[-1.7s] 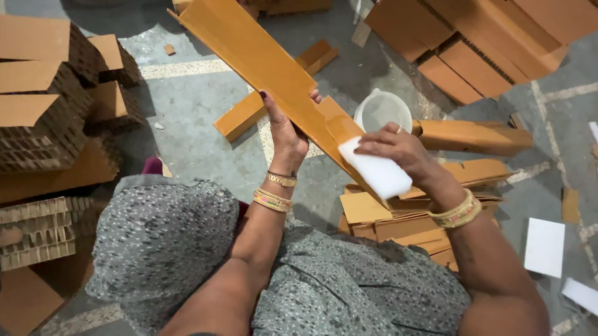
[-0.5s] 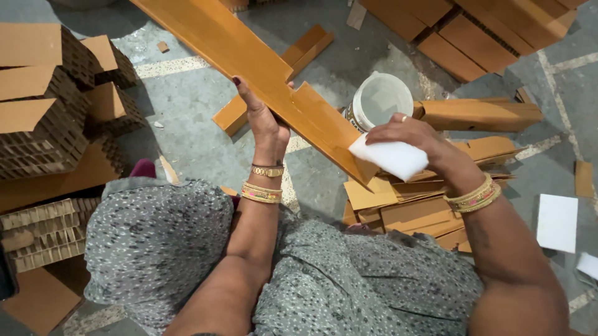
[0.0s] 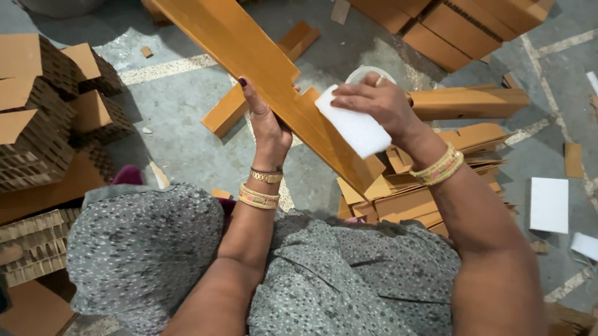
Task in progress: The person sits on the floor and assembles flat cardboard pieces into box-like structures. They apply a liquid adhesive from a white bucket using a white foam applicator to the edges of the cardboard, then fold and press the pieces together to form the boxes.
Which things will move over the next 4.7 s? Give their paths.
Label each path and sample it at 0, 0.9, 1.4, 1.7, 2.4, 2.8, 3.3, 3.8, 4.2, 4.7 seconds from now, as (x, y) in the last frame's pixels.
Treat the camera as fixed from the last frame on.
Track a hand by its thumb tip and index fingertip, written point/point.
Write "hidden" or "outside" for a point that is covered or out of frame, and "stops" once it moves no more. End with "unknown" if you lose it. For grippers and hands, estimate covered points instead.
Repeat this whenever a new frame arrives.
long notched folded cardboard strip: (276, 89) (276, 87) (259, 87) (242, 84) (269, 88) (260, 88) (234, 87) (257, 86) (255, 87) (230, 86)
white foam applicator: (355, 123) (334, 122) (347, 146) (380, 162) (356, 124) (347, 126) (392, 151) (375, 140) (342, 143) (371, 167)
left hand: (240, 85)/(271, 71) (241, 86)/(268, 68) (217, 82)/(243, 66) (198, 85)/(214, 62) (228, 84)/(260, 69) (218, 85)/(244, 68) (182, 85)/(210, 60) (208, 84)/(235, 62) (207, 87)/(227, 60) (176, 89)/(202, 58)
right hand: (349, 114)/(336, 102) (328, 117)/(315, 100) (344, 134)/(329, 133) (377, 150)/(362, 149) (349, 115)/(337, 104) (342, 115)/(327, 108) (387, 148)/(372, 138) (370, 129)/(355, 119) (336, 130)/(324, 123) (365, 154)/(353, 153)

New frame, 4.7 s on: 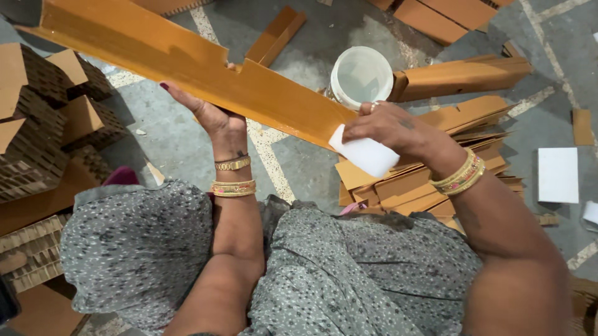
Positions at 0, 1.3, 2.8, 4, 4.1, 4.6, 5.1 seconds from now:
long notched folded cardboard strip: (220, 82) (220, 85) (204, 85) (213, 88) (218, 89) (234, 92) (225, 91)
white foam applicator: (366, 153) (387, 128) (386, 116) (461, 79) (461, 79) (443, 95) (457, 90)
left hand: (166, 89)/(189, 55) (166, 92)/(190, 59) (149, 110)/(169, 64) (160, 109)/(177, 70) (163, 109)/(182, 70) (173, 109)/(193, 76) (168, 108)/(185, 72)
right hand: (360, 141)/(348, 140) (379, 122)/(375, 102) (373, 123)/(368, 111) (433, 92)/(448, 65) (435, 91)/(450, 65) (424, 90)/(428, 80) (426, 88)/(432, 73)

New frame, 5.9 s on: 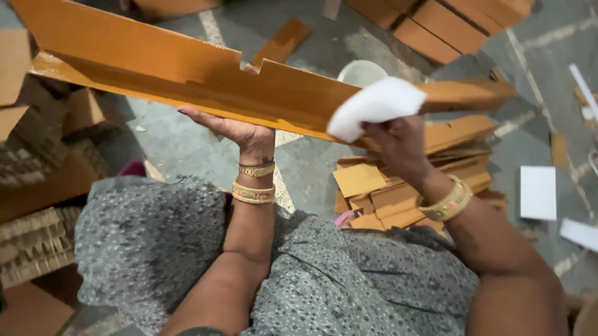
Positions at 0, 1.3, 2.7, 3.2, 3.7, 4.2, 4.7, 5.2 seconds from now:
long notched folded cardboard strip: (234, 93) (229, 86) (254, 66) (258, 68) (230, 72) (284, 100) (298, 50) (321, 75)
white foam applicator: (376, 106) (416, 120) (316, 98) (314, 75) (258, 38) (300, 83) (389, 97) (428, 23)
left hand: (180, 109)/(204, 65) (181, 105)/(199, 68) (265, 91)/(258, 66) (249, 96)/(266, 68) (272, 109)/(255, 108) (267, 114)/(276, 85) (325, 113)/(298, 86) (310, 109)/(321, 90)
right hand: (364, 124)/(361, 116) (400, 120)/(398, 104) (312, 96)/(296, 70) (306, 77)/(294, 47) (271, 25)/outside (317, 44)/(311, 22) (388, 85)/(383, 66) (406, 50)/(409, 40)

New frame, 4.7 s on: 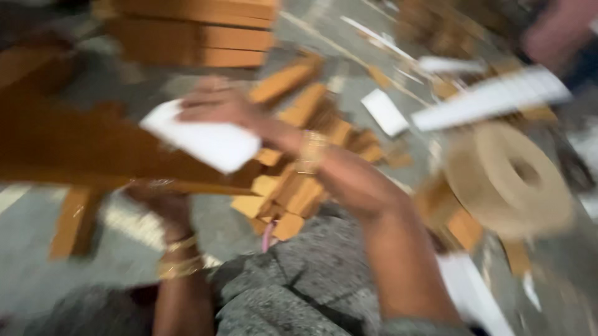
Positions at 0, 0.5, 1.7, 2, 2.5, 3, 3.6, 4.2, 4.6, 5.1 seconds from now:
long notched folded cardboard strip: (103, 149) (135, 160) (142, 174) (129, 176) (133, 190) (123, 182) (141, 167) (155, 163) (147, 167) (106, 189)
white foam applicator: (204, 138) (173, 73) (155, 137) (175, 107) (191, 81) (153, 132) (75, 168) (1, 149) (42, 24) (135, 86)
left hand: (177, 179)/(134, 176) (148, 194)/(150, 169) (126, 206)/(151, 167) (108, 216)/(148, 167) (81, 234)/(107, 172) (96, 226)/(124, 169) (143, 201)/(145, 163) (160, 190)/(159, 160) (138, 207)/(152, 162) (61, 246)/(65, 188)
right hand: (195, 130)/(175, 121) (175, 102)/(172, 94) (145, 141)/(117, 127) (153, 113)/(145, 94) (185, 101)/(176, 76) (152, 162)/(140, 140) (52, 177)/(20, 163) outside (35, 77)/(23, 21) (140, 117)/(125, 103)

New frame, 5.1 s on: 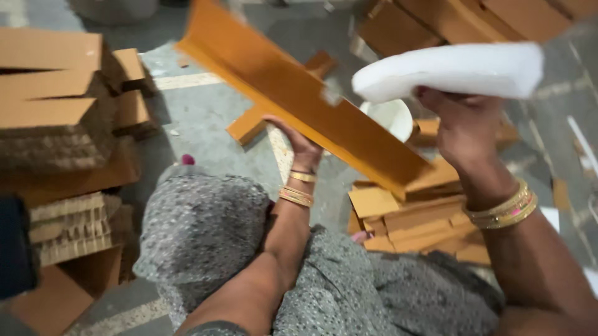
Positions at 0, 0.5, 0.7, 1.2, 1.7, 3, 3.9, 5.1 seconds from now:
long notched folded cardboard strip: (313, 110) (277, 99) (273, 102) (271, 103) (260, 101) (279, 94) (378, 113) (356, 112)
white foam applicator: (448, 71) (453, 135) (438, 142) (485, 123) (443, 97) (357, 167) stops
left hand: (263, 118)/(294, 88) (230, 117)/(263, 80) (230, 116)/(262, 84) (230, 118)/(246, 87) (217, 119)/(232, 85) (231, 116)/(247, 85) (324, 136)/(353, 131) (358, 122)/(343, 74)
right hand: (424, 92)/(429, 76) (434, 148)/(441, 130) (426, 156)/(434, 138) (464, 137)/(474, 123) (441, 103)/(447, 99) (375, 128)/(367, 100) (435, 112)/(430, 83) (320, 139)/(359, 94)

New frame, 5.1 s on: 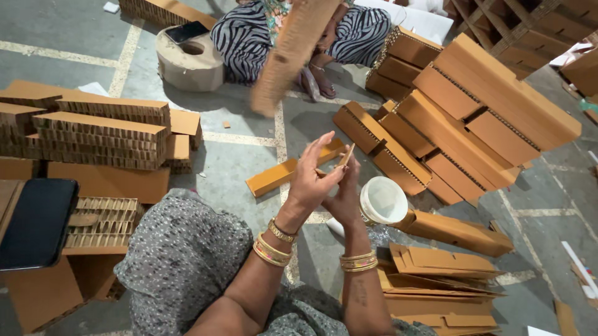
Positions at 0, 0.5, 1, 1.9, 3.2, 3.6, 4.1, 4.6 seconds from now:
long notched folded cardboard strip: (342, 163) (377, 197) (362, 208) (350, 200) (357, 184) (353, 188) (354, 186) (350, 164)
left hand: (340, 169)/(331, 131) (361, 200)/(364, 147) (352, 174)/(354, 143) (344, 190)/(339, 171) (334, 170)/(318, 144) (338, 171)/(321, 144) (340, 166)/(328, 142) (329, 161)/(312, 134)
right hand: (312, 185)/(347, 151) (423, 175)/(387, 136) (410, 180)/(374, 133) (373, 189)/(345, 149) (373, 165)/(356, 142) (330, 177)/(326, 168) (332, 172)/(326, 159) (336, 176)/(340, 153)

